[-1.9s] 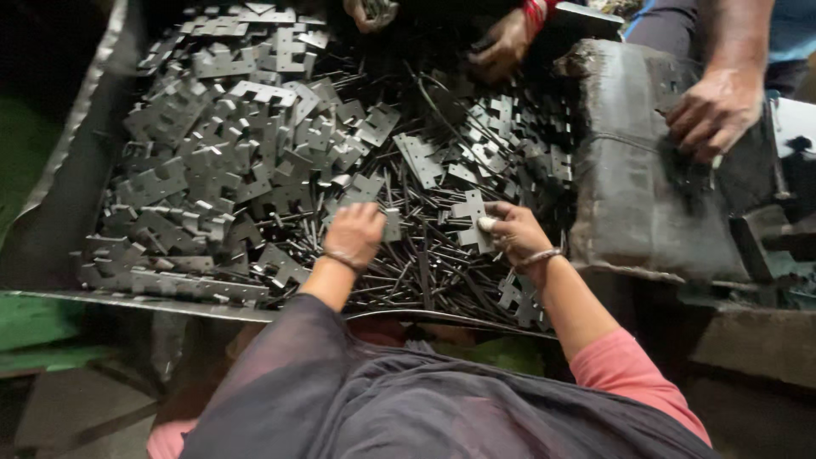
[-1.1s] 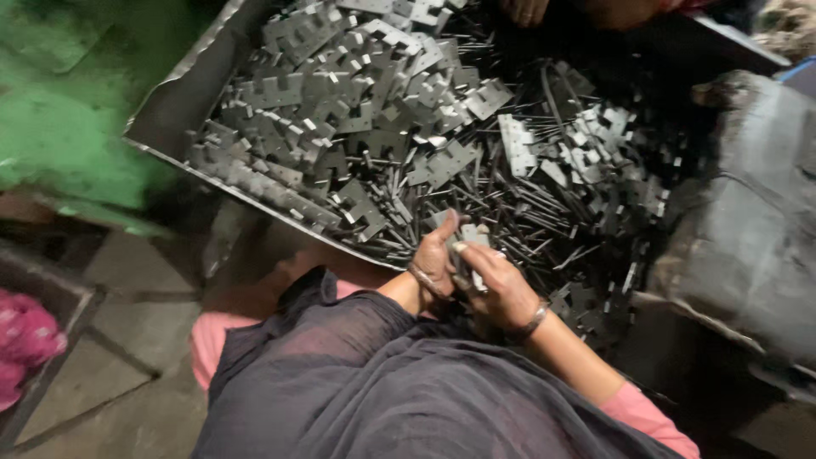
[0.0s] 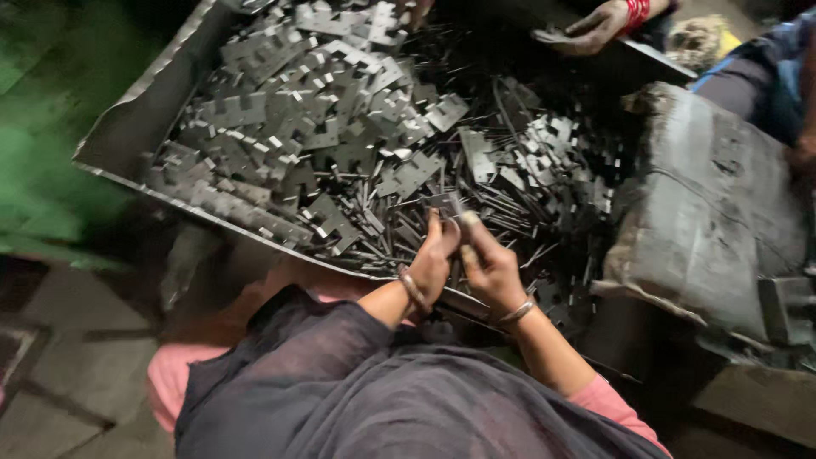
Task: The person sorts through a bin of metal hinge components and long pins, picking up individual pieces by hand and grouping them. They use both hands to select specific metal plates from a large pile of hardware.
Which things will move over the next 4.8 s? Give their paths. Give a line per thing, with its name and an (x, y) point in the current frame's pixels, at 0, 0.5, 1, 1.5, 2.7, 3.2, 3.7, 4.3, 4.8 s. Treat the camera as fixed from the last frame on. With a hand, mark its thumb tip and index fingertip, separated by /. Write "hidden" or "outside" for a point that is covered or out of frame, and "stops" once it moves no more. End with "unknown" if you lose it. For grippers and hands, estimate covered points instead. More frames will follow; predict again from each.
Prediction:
notched steel hinge plate: (442, 210) (748, 230) (715, 263) hidden hidden hidden hidden hidden hidden
notched steel hinge plate: (455, 210) (755, 229) (720, 263) hidden hidden hidden hidden hidden hidden
notched steel hinge plate: hidden (325, 170) (325, 161) (371, 180) (430, 179) (735, 237) (738, 250) hidden hidden
notched steel hinge plate: (477, 154) (477, 154) (481, 155) (492, 219) (440, 178) (741, 237) (744, 250) hidden hidden
notched steel hinge plate: hidden hidden hidden hidden hidden hidden (326, 143) (376, 189) (363, 189)
notched steel hinge plate: hidden hidden hidden (476, 173) (476, 173) (476, 173) (474, 162) (527, 202) (472, 182)
left hand: (457, 224)/(456, 203) (358, 222)/(337, 186) (341, 176)/(327, 167) (376, 186)/(360, 177) (443, 186)/(444, 191) (373, 155)/(360, 136) (332, 137)/(343, 137) (364, 196)/(363, 193) (365, 168)/(373, 164)
right hand: (466, 247)/(470, 214) (732, 253)/(766, 228) (465, 182)/(493, 170) (495, 244)/(495, 210) (448, 225)/(437, 203) (736, 259)/(780, 229) (471, 189)/(467, 137) (521, 207)/(526, 200) (477, 212)/(475, 186)

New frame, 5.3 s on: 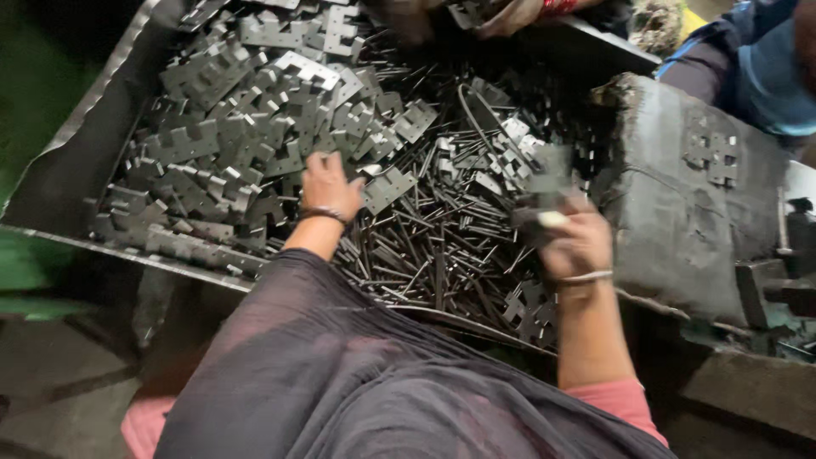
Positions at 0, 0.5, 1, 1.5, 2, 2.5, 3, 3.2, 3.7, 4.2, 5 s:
notched steel hinge plate: (546, 189) (674, 223) (674, 223) (674, 223) (674, 223) (674, 223) hidden hidden hidden hidden hidden
notched steel hinge plate: (549, 191) (680, 222) (680, 222) (680, 222) (680, 222) (680, 222) hidden hidden hidden hidden hidden
notched steel hinge plate: hidden hidden (257, 133) (375, 199) (363, 210) (586, 191) (691, 199) (655, 197) (661, 217) (661, 217) hidden
notched steel hinge plate: (386, 190) (386, 190) (361, 183) (471, 232) (392, 209) (587, 197) (699, 199) (662, 197) (669, 219) (669, 219) hidden
notched steel hinge plate: hidden hidden hidden hidden hidden hidden (361, 216) (330, 217) (261, 197) (365, 210) (359, 228)
notched steel hinge plate: hidden hidden hidden hidden hidden (375, 182) (375, 182) (375, 182) (362, 179) (469, 187) (370, 220)
left hand: (365, 185)/(343, 163) (342, 191)/(327, 159) (277, 154)/(268, 142) (381, 226)/(371, 215) (370, 194)/(387, 192) (346, 198)/(353, 174) (359, 227)/(361, 213) (336, 228)/(337, 209) (221, 160)/(250, 149) (354, 210)/(353, 206) (376, 241)/(356, 212)
right hand: (548, 218)/(548, 206) (557, 203)/(561, 177) (397, 193)/(391, 178) (498, 227)/(498, 205) (413, 221)/(408, 190) (587, 224)/(583, 197) (677, 239)/(702, 206) (641, 230)/(655, 192) (375, 184)/(380, 153) (462, 194)/(463, 179) (400, 238)/(388, 205)

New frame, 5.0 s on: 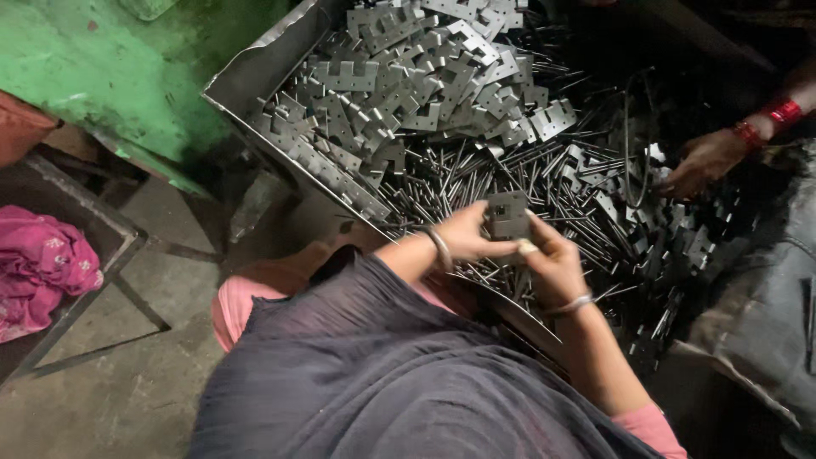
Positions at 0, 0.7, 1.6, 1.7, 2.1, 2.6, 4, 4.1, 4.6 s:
notched steel hinge plate: (502, 217) outside outside outside outside outside hidden hidden hidden
notched steel hinge plate: (511, 215) outside outside outside outside outside hidden hidden hidden
notched steel hinge plate: hidden (399, 172) (519, 148) (508, 137) (530, 178) (552, 211) outside stops
notched steel hinge plate: hidden hidden hidden (603, 349) (632, 275) (670, 282) outside stops
notched steel hinge plate: hidden hidden hidden hidden hidden hidden (479, 187) (480, 165) (488, 218)
notched steel hinge plate: hidden hidden hidden hidden hidden hidden hidden (579, 358) (611, 293)
left hand: (501, 238)/(489, 204) (349, 173)/(354, 146) (440, 144)/(436, 144) (440, 140)/(441, 134) (513, 204)/(528, 184) (538, 220)/(541, 210) (481, 164)/(491, 174) (485, 157)/(494, 161) (489, 223)/(491, 220)
right hand: (521, 246)/(523, 211) (803, 363)/outside (584, 344)/(605, 341) (579, 334)/(593, 328) (605, 278)/(607, 266) (640, 302)/(655, 277) (564, 361)/(571, 331) (569, 373)/(572, 344) (642, 320)/(646, 318)

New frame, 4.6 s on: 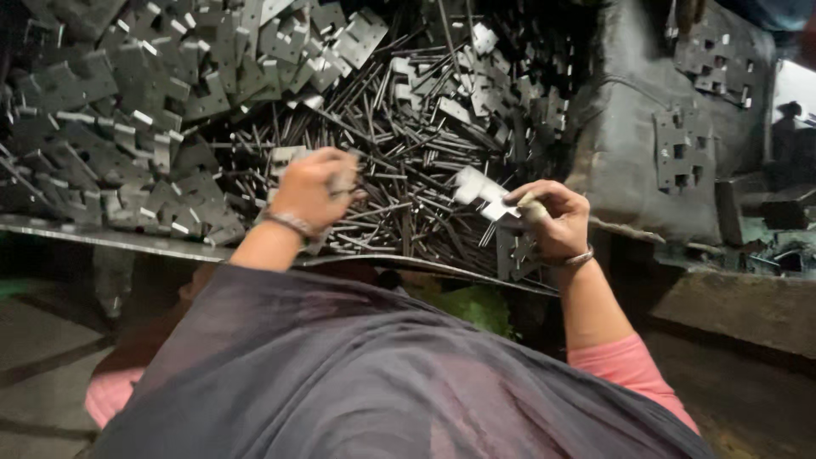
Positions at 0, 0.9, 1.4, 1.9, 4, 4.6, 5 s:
notched steel hinge plate: (342, 182) (567, 135) (688, 158) (661, 149) hidden hidden hidden
notched steel hinge plate: (487, 194) (568, 140) (690, 163) (666, 149) hidden hidden hidden
notched steel hinge plate: hidden (323, 167) (342, 165) (251, 176) hidden hidden hidden
left hand: (346, 187)/(346, 183) (331, 183)/(313, 146) (339, 165)/(332, 153) (206, 154)/(263, 128) (360, 238)/(348, 209) (333, 253)/(325, 235) (357, 363)/(347, 327)
right hand: (521, 205)/(523, 201) (554, 176)/(568, 147) (663, 201)/(688, 164) (653, 173)/(664, 143) outside (366, 265)/(319, 270) (418, 216)/(393, 201)

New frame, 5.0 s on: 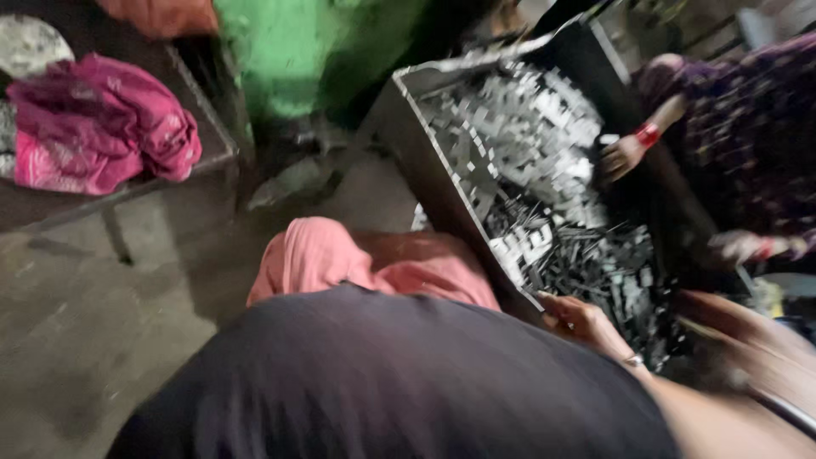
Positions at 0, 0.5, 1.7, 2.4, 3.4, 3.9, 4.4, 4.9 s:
notched steel hinge plate: hidden hidden hidden (538, 231) (557, 250) (500, 283) (524, 256) (579, 316)
notched steel hinge plate: hidden hidden hidden (563, 379) (620, 345) (577, 344) (585, 336) (587, 324)
left hand: (518, 356)/(531, 330) (522, 432)/(536, 404) (538, 262)/(542, 241) (530, 269)/(553, 230) (549, 260)/(560, 261) (496, 277)/(497, 281) (540, 276)/(551, 271) (562, 322)/(548, 312)
right hand: (556, 324)/(548, 301) (523, 320)/(517, 293) (565, 395)/(572, 381) (557, 391)/(556, 392) (614, 363)/(633, 354) (576, 356)/(581, 344) (585, 340)/(597, 328) (588, 340)/(609, 316)

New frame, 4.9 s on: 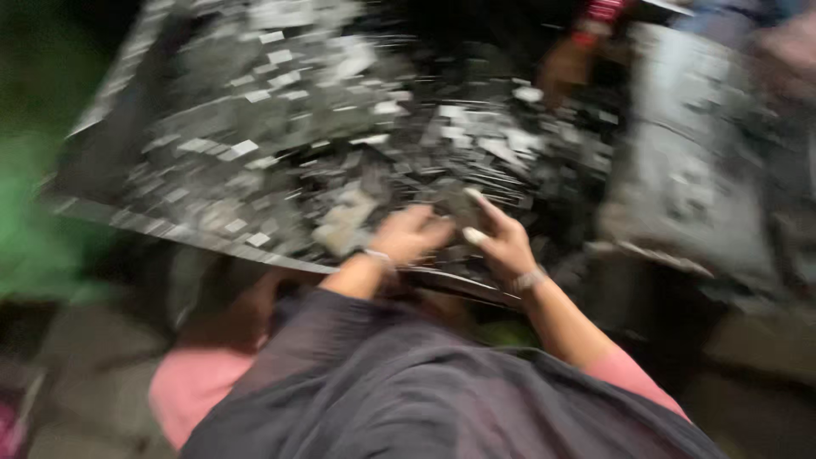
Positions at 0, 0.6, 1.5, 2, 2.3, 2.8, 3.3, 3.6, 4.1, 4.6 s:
notched steel hinge plate: (449, 210) (744, 164) (741, 190) hidden hidden hidden hidden hidden hidden hidden
notched steel hinge plate: (460, 210) (750, 165) (745, 190) hidden hidden hidden hidden hidden hidden hidden
notched steel hinge plate: hidden (346, 195) (425, 235) (399, 229) (527, 166) (747, 167) (674, 171) stops
notched steel hinge plate: hidden hidden (542, 247) (413, 231) (532, 171) (753, 170) (681, 172) stops
notched steel hinge plate: hidden (327, 253) (327, 253) (327, 253) (331, 249) (336, 243) (298, 205) (389, 188) (310, 198) (405, 188)
notched steel hinge plate: hidden hidden hidden hidden hidden hidden (509, 267) (517, 266) (521, 201) (415, 190)
left hand: (443, 230)/(434, 223) (344, 210)/(325, 181) (407, 239)/(410, 241) (397, 218)/(408, 203) (394, 246)/(375, 227) (329, 243)/(315, 217) (262, 184)/(283, 179) (397, 190)/(400, 184) (330, 180)/(340, 178) (403, 167)/(421, 179)
right hand: (466, 233)/(465, 190) (765, 176)/(789, 145) (538, 272)/(547, 252) (436, 244)/(433, 211) (539, 204)/(540, 176) (698, 206)/(700, 193) (518, 280)/(514, 251) (529, 274)/(524, 268) (521, 226)/(529, 187) (430, 223)/(420, 193)

